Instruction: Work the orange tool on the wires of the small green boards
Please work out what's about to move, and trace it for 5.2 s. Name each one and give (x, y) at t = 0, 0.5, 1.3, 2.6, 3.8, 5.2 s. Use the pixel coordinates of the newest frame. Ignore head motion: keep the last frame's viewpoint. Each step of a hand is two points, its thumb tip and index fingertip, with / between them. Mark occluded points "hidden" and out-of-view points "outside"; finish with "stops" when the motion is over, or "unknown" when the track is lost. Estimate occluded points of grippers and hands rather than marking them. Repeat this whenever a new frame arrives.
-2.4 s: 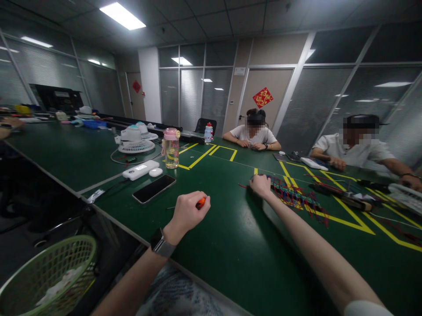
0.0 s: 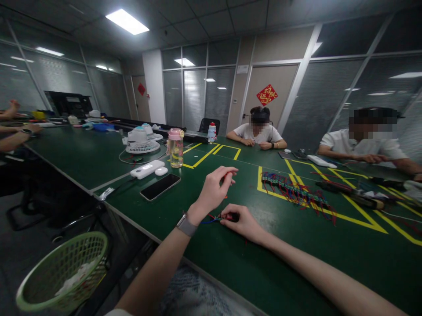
orange and black screwdriver: (223, 183) (229, 185) (224, 185) (223, 190) (223, 195) (222, 191)
left hand: (234, 175)/(240, 174) (239, 184)/(244, 177) (232, 180)/(235, 174) (227, 177)/(232, 172) (226, 178)/(232, 173) (231, 181)/(232, 173)

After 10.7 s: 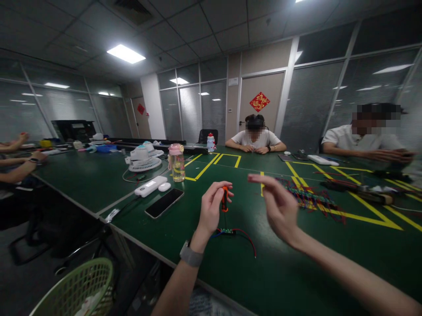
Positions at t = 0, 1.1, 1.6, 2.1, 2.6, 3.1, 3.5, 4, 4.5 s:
right hand: (259, 194)/(251, 186) (228, 235)/(225, 234) stops

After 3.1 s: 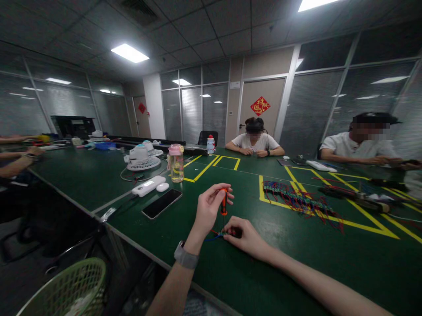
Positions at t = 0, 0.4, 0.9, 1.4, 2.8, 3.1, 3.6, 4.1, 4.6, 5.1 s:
left hand: (225, 191)/(230, 187) (226, 192)/(229, 183) (228, 195)/(231, 190) (222, 190)/(230, 183) (228, 194)/(228, 187) (224, 190)/(227, 180) (227, 194)/(229, 188) (226, 192)/(229, 186) (223, 190)/(228, 180) (233, 194)/(240, 188)

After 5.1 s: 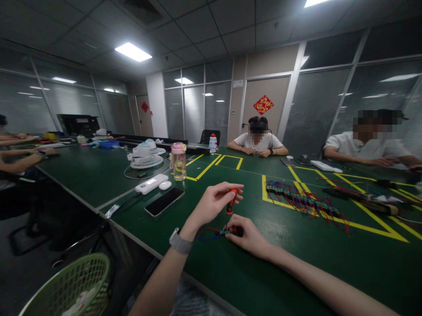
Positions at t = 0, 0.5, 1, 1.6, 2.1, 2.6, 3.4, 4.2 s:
orange and black screwdriver: (231, 205) (214, 185) (214, 186) (215, 188) (217, 188) (215, 188) (216, 189) (218, 186)
small green board with red and blue wires: (225, 232) (214, 213) stops
left hand: (236, 193)/(244, 187) (215, 171)/(219, 170) (216, 174)/(222, 169) (221, 176)/(223, 173) (221, 176)/(225, 170) (223, 178)/(224, 173) (221, 176)/(226, 172) (221, 177)/(227, 170)
right hand: (229, 235)/(226, 234) (216, 217)/(215, 214) stops

